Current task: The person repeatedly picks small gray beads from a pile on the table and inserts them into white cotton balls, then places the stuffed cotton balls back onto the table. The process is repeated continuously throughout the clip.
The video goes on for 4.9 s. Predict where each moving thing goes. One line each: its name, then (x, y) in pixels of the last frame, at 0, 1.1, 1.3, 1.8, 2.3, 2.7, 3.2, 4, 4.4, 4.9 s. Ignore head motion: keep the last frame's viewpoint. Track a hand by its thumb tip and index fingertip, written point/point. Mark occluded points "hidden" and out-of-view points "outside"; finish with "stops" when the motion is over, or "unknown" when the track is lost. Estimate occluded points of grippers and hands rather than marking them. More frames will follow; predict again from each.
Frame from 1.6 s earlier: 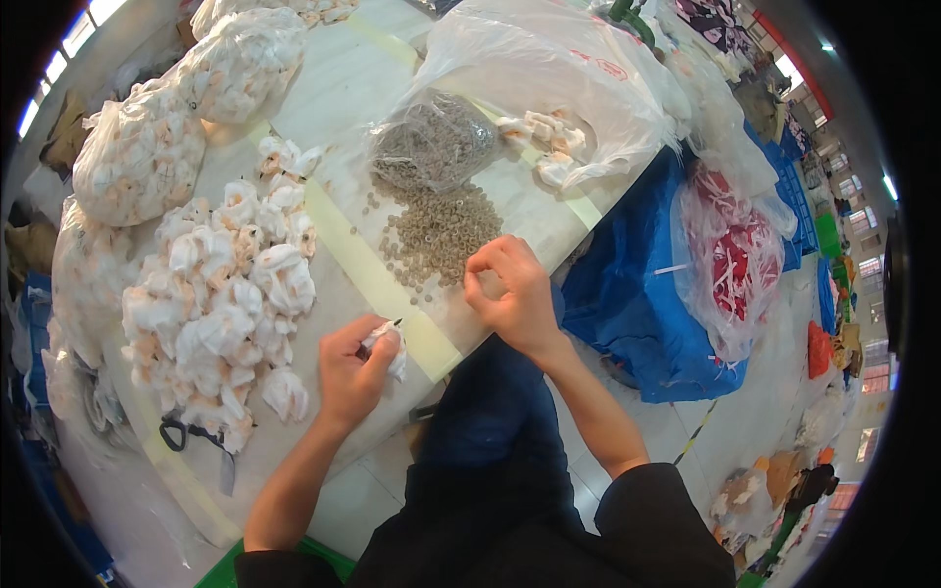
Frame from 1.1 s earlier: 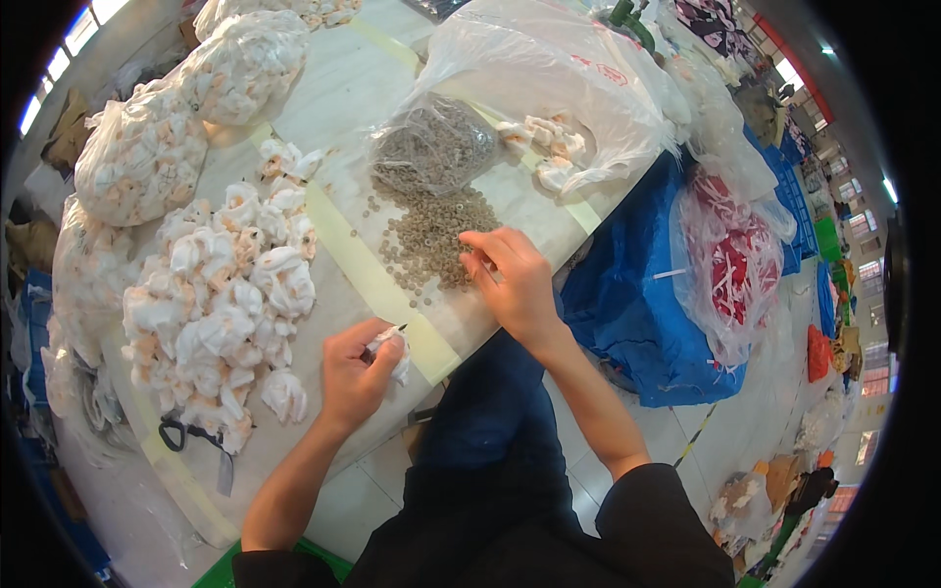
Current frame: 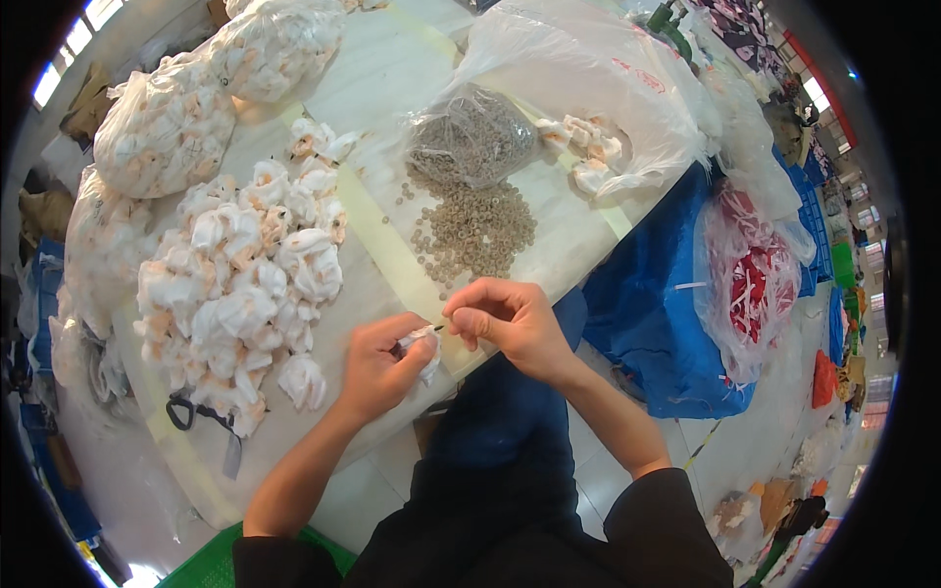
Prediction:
white fabric toy piece: (422, 345) (427, 353) (427, 353) (439, 338) (433, 333) (409, 329) (430, 316) (434, 315) (429, 324) (420, 325)
small gray bead: (447, 319) (444, 339) (442, 340) hidden hidden hidden hidden hidden hidden hidden
left hand: (429, 341)/(429, 338) (437, 351)/(436, 348) (436, 355)/(438, 348) (441, 344)/(449, 319) (436, 345)/(432, 294) (423, 333)/(420, 295) (436, 340)/(425, 291) (429, 340)/(422, 298) (425, 341)/(432, 320) (429, 325)/(426, 286)
right hand: (457, 315)/(447, 310) (454, 346)/(457, 337) (453, 348)/(452, 339) (461, 335)/(464, 324) (455, 340)/(456, 304) (448, 323)/(450, 311) (447, 307)/(458, 313) (457, 306)/(458, 300) (435, 309)/(437, 305) (432, 332)/(446, 332)

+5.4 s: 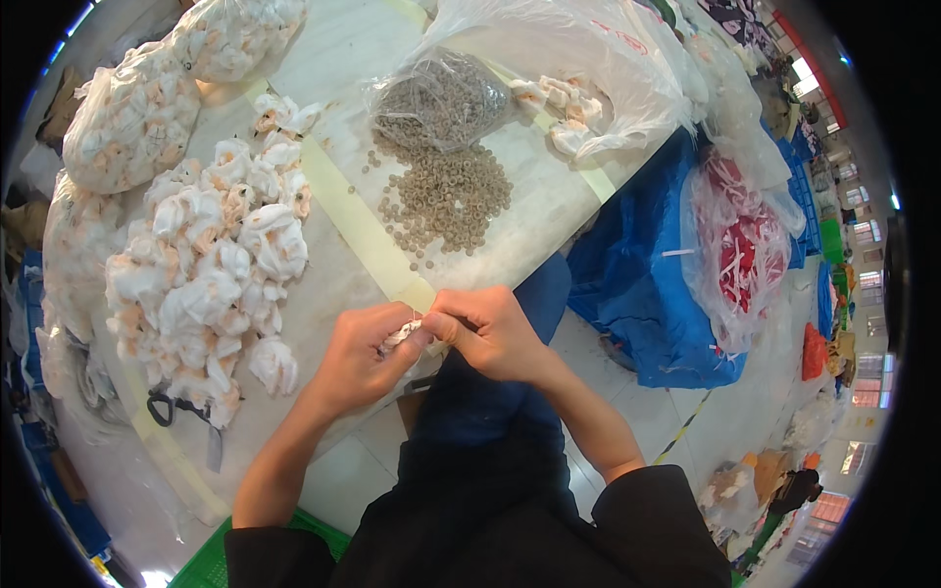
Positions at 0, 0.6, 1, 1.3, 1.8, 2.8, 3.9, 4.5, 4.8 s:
white fabric toy piece: (401, 335) (376, 300) (379, 298) (387, 298) (387, 297) (385, 299) (375, 352) (366, 310) (366, 287)
left hand: (425, 336)/(419, 336) (378, 292)/(386, 298) (379, 286)/(393, 284) (386, 290)/(397, 291) (388, 292)/(396, 294) (384, 294)/(394, 295) (381, 344)/(389, 333) (371, 303)/(381, 307) (372, 283)/(378, 297)
right hand: (425, 323)/(436, 329) (474, 206)/(472, 197) (460, 193)/(459, 179) (455, 191)/(456, 183) (462, 200)/(462, 191) (423, 216)/(426, 204) (523, 214)/(516, 210) (505, 180)/(507, 170) (492, 196)/(494, 182)

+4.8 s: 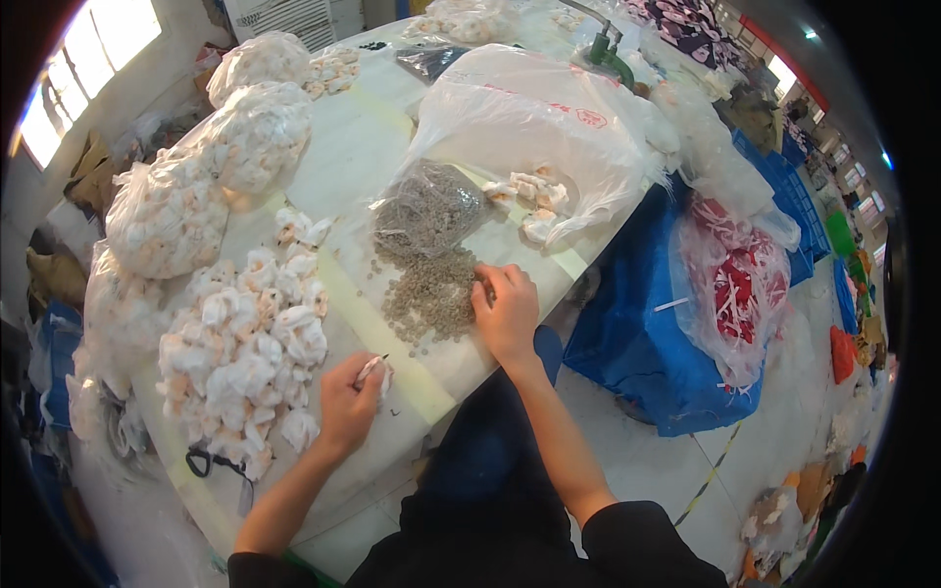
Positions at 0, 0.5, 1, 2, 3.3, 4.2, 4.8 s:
white fabric toy piece: (375, 372) (389, 371) (385, 374) (386, 386) (387, 395) hidden hidden
white fabric toy piece: (500, 191) (500, 191) (500, 191) (500, 191) (500, 191) (500, 191) (475, 225)
left hand: (379, 369)/(386, 380) (391, 364)/(400, 368) (386, 371)/(395, 376) (389, 383)/(387, 391) (390, 399)/(396, 394) (227, 348)/(227, 323) (294, 386)/(265, 346)
right hand: (477, 288)/(477, 276) (444, 305)/(448, 285) (416, 289)/(415, 278) (408, 299)/(410, 291) (406, 390)/(403, 379) (466, 310)/(466, 294) (492, 239)/(499, 226)

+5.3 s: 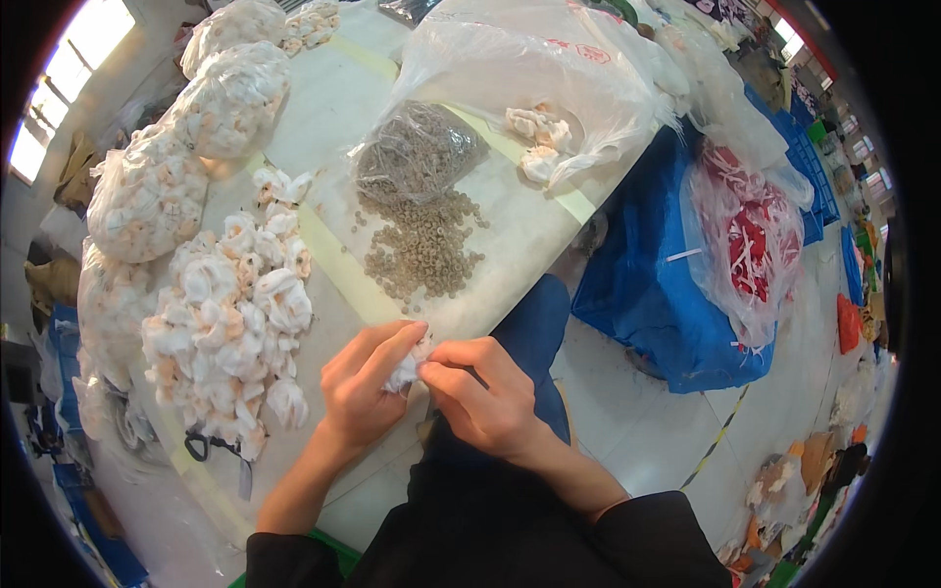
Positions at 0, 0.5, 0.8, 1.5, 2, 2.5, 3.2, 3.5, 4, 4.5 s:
white fabric toy piece: (407, 366) (407, 378) (395, 373) (388, 365) (401, 377) (416, 398) (411, 390) (416, 388) (395, 370) (394, 357)
left hand: (411, 359)/(417, 330) (418, 371)/(404, 357) (400, 365)/(387, 358) (371, 367)/(387, 340) (393, 380)/(400, 360) (422, 395)/(406, 375) (421, 378)/(425, 367) (421, 375)/(425, 362) (396, 357)/(399, 343) (392, 346)/(394, 334)
right hand: (432, 378)/(427, 366) (429, 374)/(427, 347) (414, 379)/(412, 350) (415, 373)/(415, 351) (423, 375)/(423, 365) (430, 377)/(427, 375) (424, 364)/(431, 364) (425, 362)/(435, 360) (443, 324)/(444, 318) (433, 300)/(434, 294)

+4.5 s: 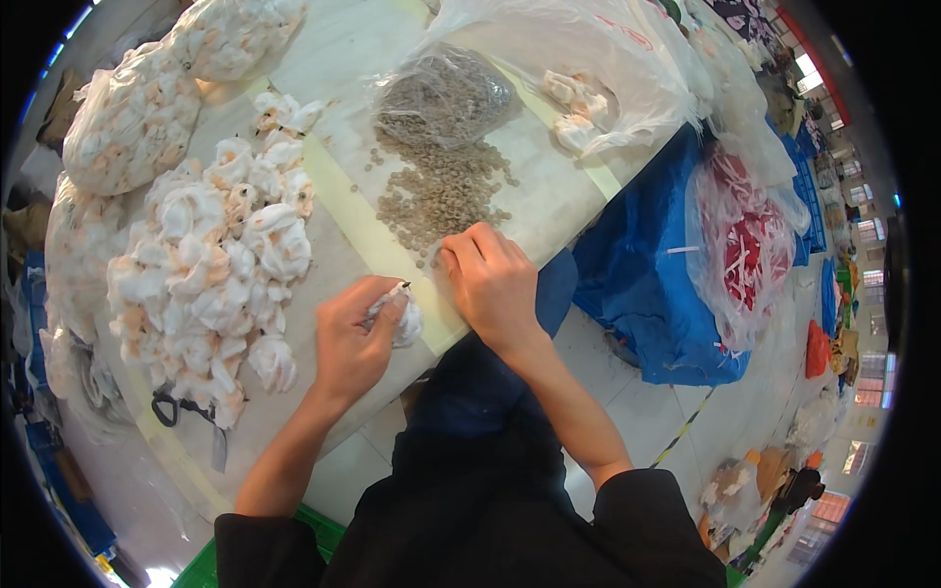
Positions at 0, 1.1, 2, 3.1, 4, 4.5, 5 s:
white fabric toy piece: (398, 315) (412, 329) (409, 285) (406, 295) (407, 297) (404, 288) (396, 318)
left hand: (397, 303)/(400, 289) (410, 321)/(418, 307) (403, 307)/(395, 265) (399, 302)/(399, 273) (402, 311)/(395, 263) (395, 306)/(398, 285) (426, 320)/(414, 285)
right hand: (447, 256)/(449, 249) (430, 311)/(435, 303) (426, 297)/(430, 265) (431, 297)/(428, 280) (426, 284)/(431, 276) (425, 288)/(436, 278) (408, 317)/(417, 309)

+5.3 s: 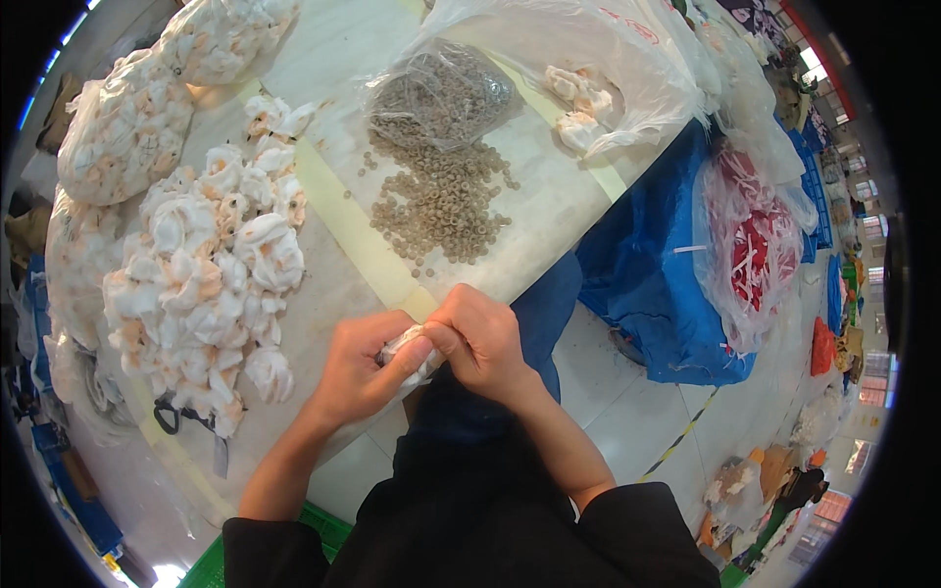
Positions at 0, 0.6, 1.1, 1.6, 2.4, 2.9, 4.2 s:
white fabric toy piece: (409, 353) (376, 334) (371, 326) (374, 324) (380, 327) (390, 339) (396, 337)
small gray bead: hidden hidden hidden hidden (452, 230) (419, 315) (417, 322)
left hand: (430, 343)/(418, 351) (386, 325)/(386, 335) (373, 314)/(363, 339) (377, 316)/(372, 335) (386, 319)/(382, 333) (398, 332)/(394, 340) (404, 334)/(399, 342)
right hand: (420, 328)/(432, 328) (477, 391)/(473, 405) (473, 544)/(459, 548) (461, 240)/(459, 229) (450, 236)/(455, 233) (425, 316)/(421, 310) (421, 326)/(424, 319)

